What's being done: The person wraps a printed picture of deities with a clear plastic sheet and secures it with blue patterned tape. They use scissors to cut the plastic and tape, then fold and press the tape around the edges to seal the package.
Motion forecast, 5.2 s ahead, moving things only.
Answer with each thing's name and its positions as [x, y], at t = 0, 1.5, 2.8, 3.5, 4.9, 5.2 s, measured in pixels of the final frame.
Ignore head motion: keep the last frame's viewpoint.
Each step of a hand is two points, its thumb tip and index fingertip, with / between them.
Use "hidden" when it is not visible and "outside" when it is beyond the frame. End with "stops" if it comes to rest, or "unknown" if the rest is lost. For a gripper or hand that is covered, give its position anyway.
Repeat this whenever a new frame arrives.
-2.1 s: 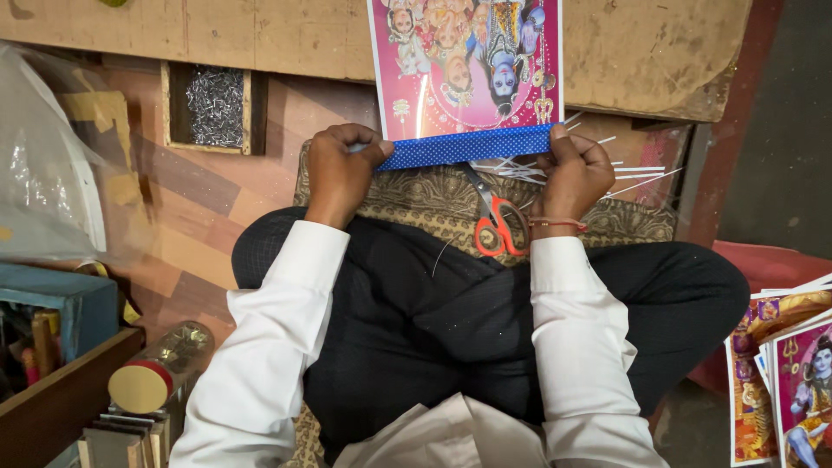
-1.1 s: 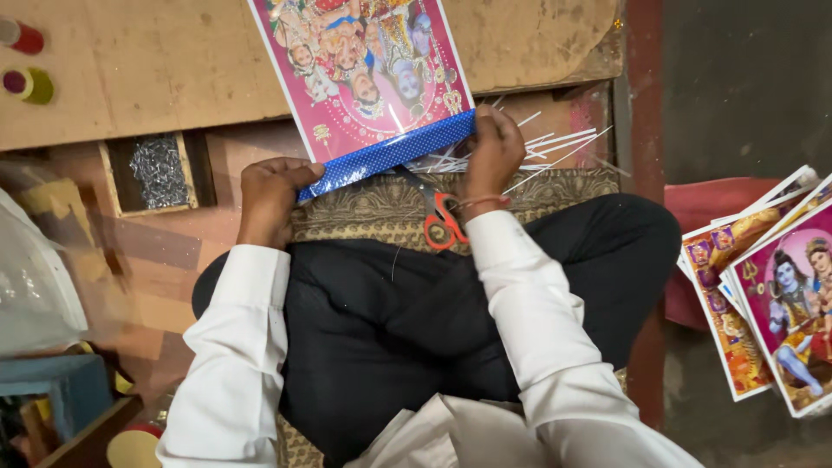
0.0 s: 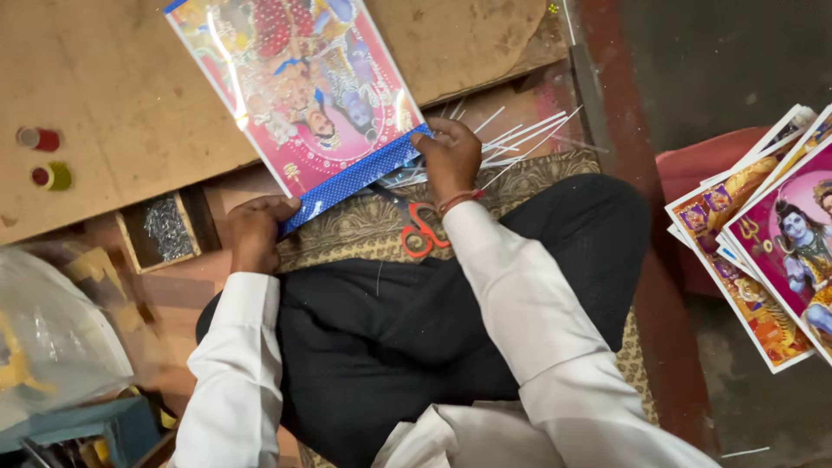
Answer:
pink deity picture with blue tape edging: [293, 78] [311, 80] [308, 55] [306, 60] [319, 65] [318, 67]
orange-handled scissors: [408, 212] [408, 212] hidden [411, 200] [346, 257] [347, 257]
left hand: [295, 203]/[292, 202] [304, 200]/[302, 198] [324, 177]/[326, 174] [307, 176]/[298, 142] [313, 177]/[311, 145] [312, 177]/[309, 145]
right hand: [415, 136]/[427, 119] [430, 126]/[440, 121] [358, 160]/[348, 141] [439, 203]/[437, 179] [359, 264]/[357, 256] [361, 268]/[360, 254]

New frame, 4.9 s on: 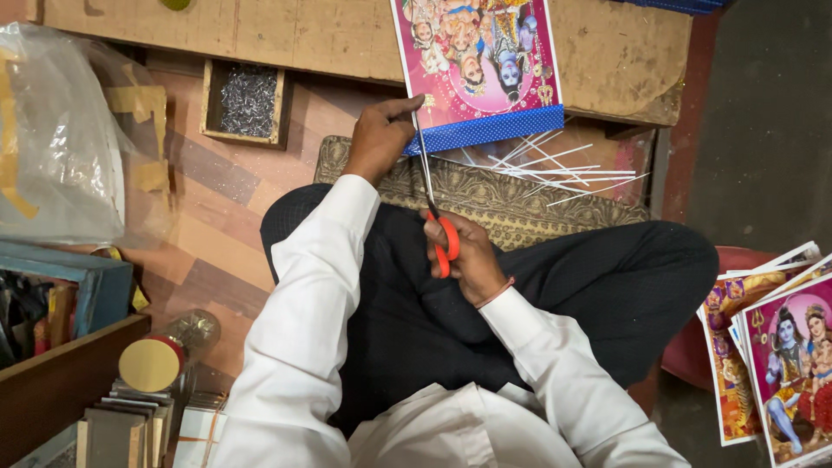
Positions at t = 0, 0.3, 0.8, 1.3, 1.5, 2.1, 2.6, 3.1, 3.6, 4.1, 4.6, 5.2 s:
orange-handled scissors: [433, 212] [431, 213] [436, 214] [433, 207] [435, 210] [500, 202] [493, 189] stops
left hand: [409, 128]/[419, 99] [408, 128]/[418, 98] [408, 127]/[416, 98] [407, 127]/[416, 96] [407, 131]/[415, 98] [337, 45]/outside [408, 104]/[400, 109] [405, 140]/[404, 142] [375, 109]/[363, 100] [413, 119]/[407, 110] [403, 113]/[408, 109] [398, 108]/[408, 105]
right hand: [432, 225]/[420, 219] [429, 229]/[421, 218] [434, 233]/[424, 223] [430, 223]/[425, 209] [428, 223]/[424, 209] [508, 233]/[515, 204] [527, 135]/[523, 136] [503, 121]/[502, 125] [504, 122]/[503, 122] [509, 115]/[507, 122] stops

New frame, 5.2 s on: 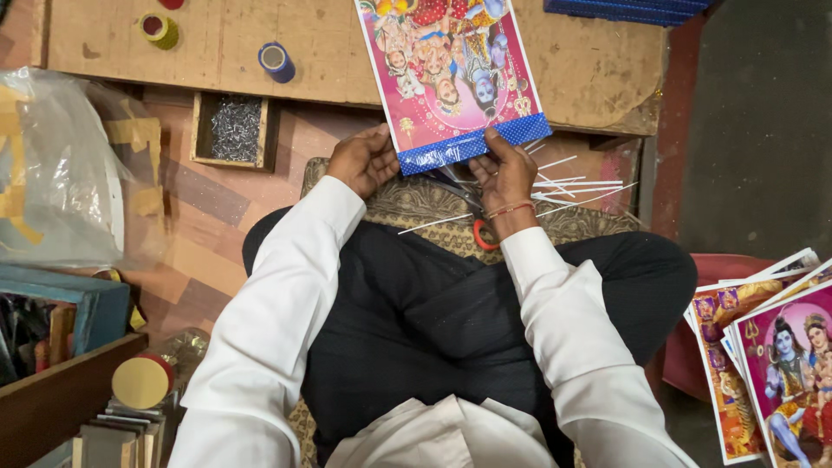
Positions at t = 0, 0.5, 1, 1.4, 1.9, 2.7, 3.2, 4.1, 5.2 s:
pink deity picture with blue tape edging: [442, 49] [443, 50] [440, 53] [437, 48] [435, 51] [437, 55] [442, 64] [527, 33] [501, 451]
left hand: [383, 128]/[394, 125] [385, 126]/[391, 127] [393, 121]/[398, 125] [392, 122]/[393, 123] [387, 123]/[390, 123] [396, 121]/[396, 126] [399, 120]/[400, 125] [478, 161]/[485, 135] [394, 326]/[402, 315]
right hand: [492, 131]/[492, 135] [488, 134]/[490, 135] [489, 135]/[489, 138] [488, 135]/[490, 142] [483, 139]/[485, 148] [485, 139]/[484, 149] [483, 137]/[480, 150] [483, 187]/[500, 167] [650, 339]/[645, 316]

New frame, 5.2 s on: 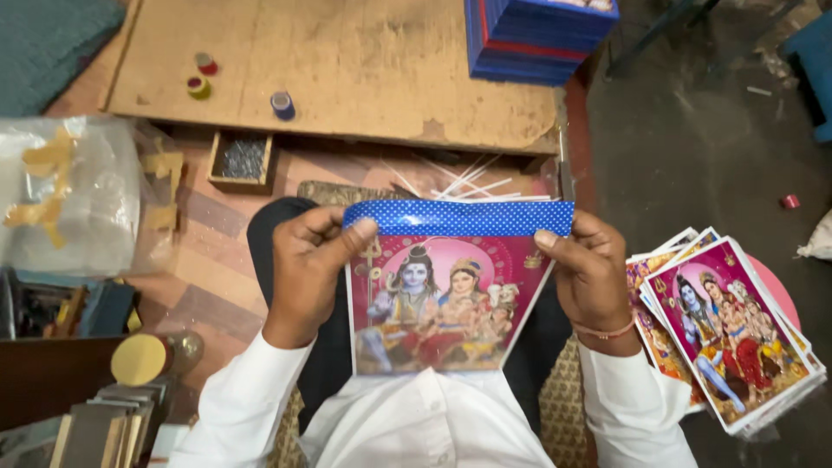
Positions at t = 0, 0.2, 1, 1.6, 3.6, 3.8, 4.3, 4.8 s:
pink deity picture with blue tape edging: [445, 289] [442, 289] [442, 295] [430, 299] hidden hidden hidden [240, 259]
left hand: [367, 222]/[372, 219] [363, 224]/[366, 239] [365, 227]/[372, 240] [367, 223]/[375, 237] unknown
right hand: [546, 235]/[540, 220] [547, 227]/[539, 228] [502, 235]/[518, 174] [425, 231]/[444, 236] [553, 151]/[566, 140] [497, 164]/[502, 144] [437, 190]/[447, 189] [454, 200]/[447, 197]

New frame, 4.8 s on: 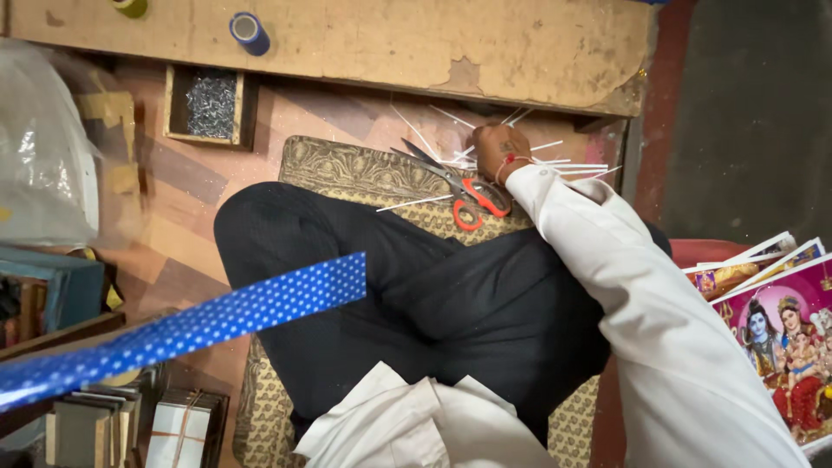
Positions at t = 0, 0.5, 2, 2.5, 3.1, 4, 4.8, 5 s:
pink deity picture with blue tape edging: [175, 331] [105, 314] hidden outside outside outside outside outside
clear plastic strip: hidden hidden outside [712, 395] [745, 389] [633, 420] outside outside
left hand: outside/[21, 279] outside unknown
right hand: [485, 149]/[476, 144] [551, 130]/[569, 112] [420, 426]/[430, 423] [398, 391]/[391, 372] [440, 368]/[451, 341] [443, 372]/[461, 338] [488, 443]/[510, 425] outside/[506, 466]

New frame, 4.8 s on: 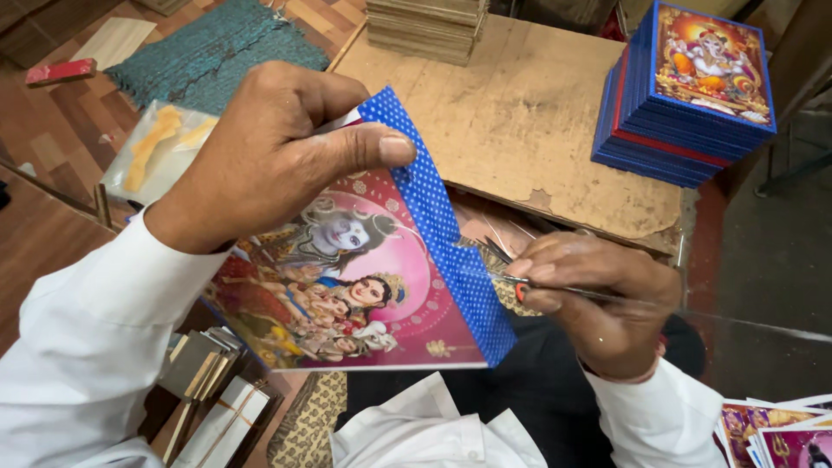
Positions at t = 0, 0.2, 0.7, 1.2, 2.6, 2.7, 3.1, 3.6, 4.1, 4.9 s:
pink deity picture with blue tape edging: [345, 260] [340, 277] [339, 286] [341, 282] [521, 113] [518, 119] [513, 126] [512, 132] stops
clear plastic strip: [657, 309] [639, 286] [618, 286] [709, 219] hidden hidden hidden hidden hidden hidden
left hand: [407, 151]/[357, 159] [416, 161]/[394, 171] [435, 175]/[408, 179] [422, 177]/[404, 182] [474, 72]/[476, 82] [468, 74]/[470, 87] [463, 77]/[467, 90] [499, 69]/[494, 51] [556, 114]/[548, 105] [551, 81]/[553, 59]
right hand: [534, 299]/[549, 280] [534, 299]/[545, 283] [528, 314]/[532, 292] [581, 197]/[586, 193] [822, 174]/[707, 115] [810, 177]/[702, 118] [656, 129]/[643, 121] [591, 106]/[596, 125] [590, 115]/[593, 130] [567, 109]/[558, 94]

